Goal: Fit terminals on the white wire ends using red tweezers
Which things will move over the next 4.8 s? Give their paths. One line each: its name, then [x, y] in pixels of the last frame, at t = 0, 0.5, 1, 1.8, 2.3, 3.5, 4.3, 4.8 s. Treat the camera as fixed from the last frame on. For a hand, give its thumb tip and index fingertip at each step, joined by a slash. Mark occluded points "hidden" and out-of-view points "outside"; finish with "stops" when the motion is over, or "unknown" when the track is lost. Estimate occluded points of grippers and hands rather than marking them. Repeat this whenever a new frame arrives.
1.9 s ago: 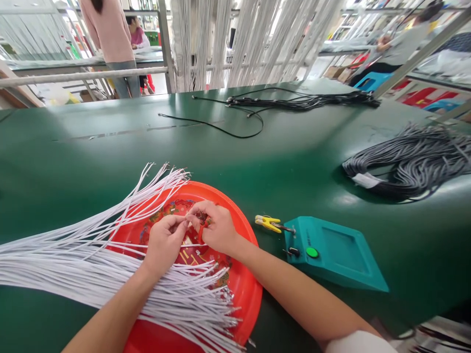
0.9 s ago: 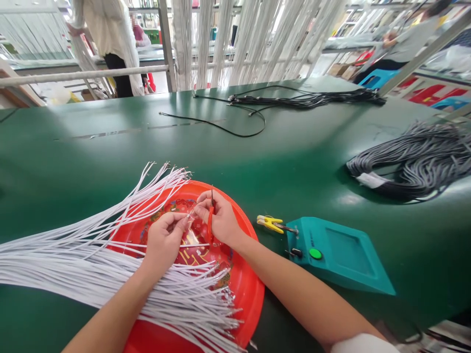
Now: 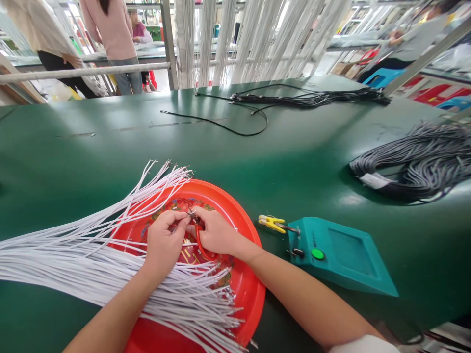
red-handled snips (tweezers): [199, 233] [198, 234] [200, 234] [200, 233] [200, 233] [209, 218] [213, 215] [213, 213]
right hand: [191, 226]/[194, 226] [195, 231]/[190, 230] [198, 232]/[190, 232] [197, 228]/[192, 226] [199, 228]/[194, 227] [198, 211]/[201, 211] [197, 208]/[203, 205] [194, 210]/[205, 205]

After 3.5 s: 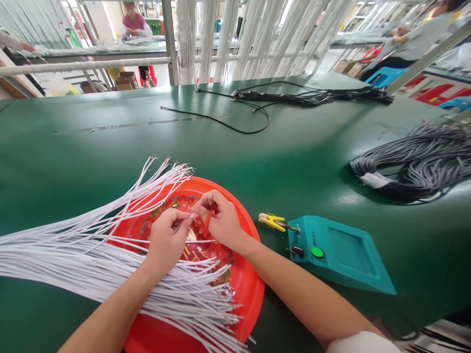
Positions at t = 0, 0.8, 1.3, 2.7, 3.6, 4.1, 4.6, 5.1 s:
red-handled snips (tweezers): [209, 216] [213, 213] [214, 211] [199, 231] [210, 213] [210, 214] [210, 208] [212, 214]
right hand: [198, 208]/[202, 209] [197, 205]/[203, 202] [194, 207]/[205, 203] [192, 231]/[186, 230] [193, 209]/[200, 202] [196, 207]/[200, 203] [197, 202]/[203, 200] [196, 207]/[202, 204]

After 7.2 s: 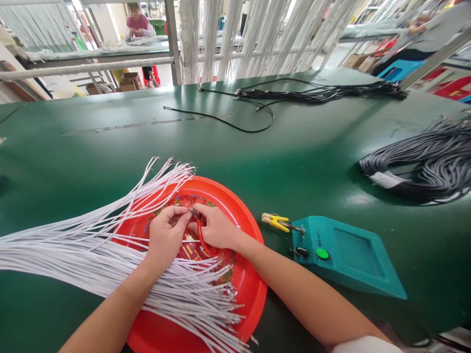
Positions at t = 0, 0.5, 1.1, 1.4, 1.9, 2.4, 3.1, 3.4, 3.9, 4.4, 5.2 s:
red-handled snips (tweezers): [200, 228] [211, 212] [199, 229] [208, 216] [212, 213] [214, 212] [200, 227] [200, 227] [207, 222] [201, 227] [216, 211]
right hand: [192, 224]/[198, 223] [200, 210]/[199, 208] [191, 226]/[193, 224] [195, 209]/[198, 204] [197, 206]/[202, 203] [197, 204]/[203, 200] [191, 223]/[197, 222] [191, 226]/[194, 224] [193, 217]/[194, 214] [190, 226]/[193, 224] [197, 204]/[204, 198]

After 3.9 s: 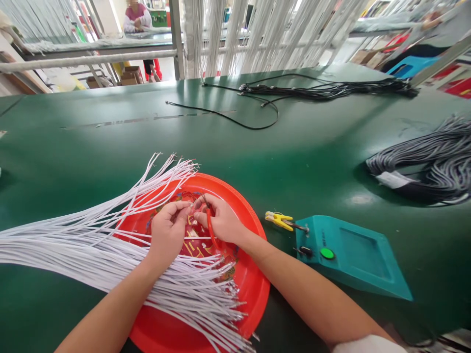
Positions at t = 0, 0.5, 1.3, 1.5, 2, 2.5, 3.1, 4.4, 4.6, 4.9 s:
red-handled snips (tweezers): [210, 220] [204, 225] [220, 208] [220, 208] [206, 220] [220, 209] [211, 217] [208, 220] [216, 210] [214, 216]
right hand: [196, 215]/[197, 211] [193, 223]/[196, 221] [201, 201]/[208, 195] [201, 201]/[207, 196] [205, 218]/[199, 214] [204, 198]/[209, 197] [203, 206]/[200, 206] [190, 221]/[194, 207] [199, 203]/[205, 196] [199, 208]/[203, 198]

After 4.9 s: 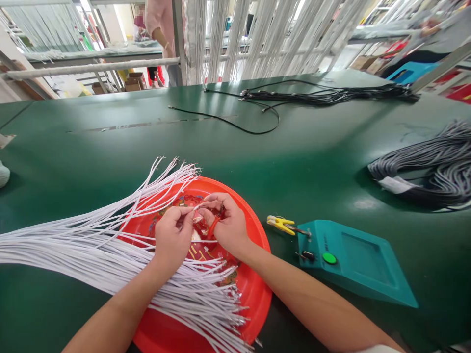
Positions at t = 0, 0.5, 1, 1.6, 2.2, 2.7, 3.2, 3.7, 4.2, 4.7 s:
red-handled snips (tweezers): [216, 220] [215, 221] [210, 227] [214, 221] [220, 216] [211, 222] [220, 212] [209, 221] [211, 221] [205, 218]
right hand: [202, 211]/[205, 201] [207, 215]/[204, 206] [202, 219]/[201, 211] [202, 212]/[204, 204] [205, 207]/[207, 199] [202, 215]/[203, 210] [201, 206]/[208, 199] [201, 213]/[200, 201] stops

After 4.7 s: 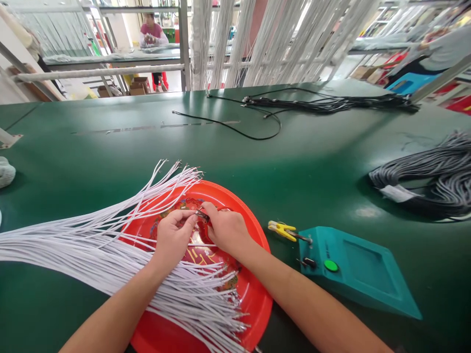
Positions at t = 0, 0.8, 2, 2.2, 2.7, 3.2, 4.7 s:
red-handled snips (tweezers): [207, 222] [205, 223] [205, 223] [205, 222] [222, 217] [214, 225] [235, 201]
single white wire: [197, 213] [195, 214] [195, 214] [195, 214] [195, 209] [197, 214] [171, 170]
left hand: [197, 216]/[196, 214] [193, 218]/[198, 218] [193, 217]/[196, 217] [192, 216]/[194, 215] [193, 214]/[194, 213] [199, 216]/[193, 215] [169, 173]/[170, 171]
right hand: [210, 220]/[204, 208] [210, 221]/[204, 215] [208, 220]/[202, 214] [210, 220]/[202, 213] [206, 209]/[209, 202] [206, 217]/[201, 209] [228, 187]/[233, 185]

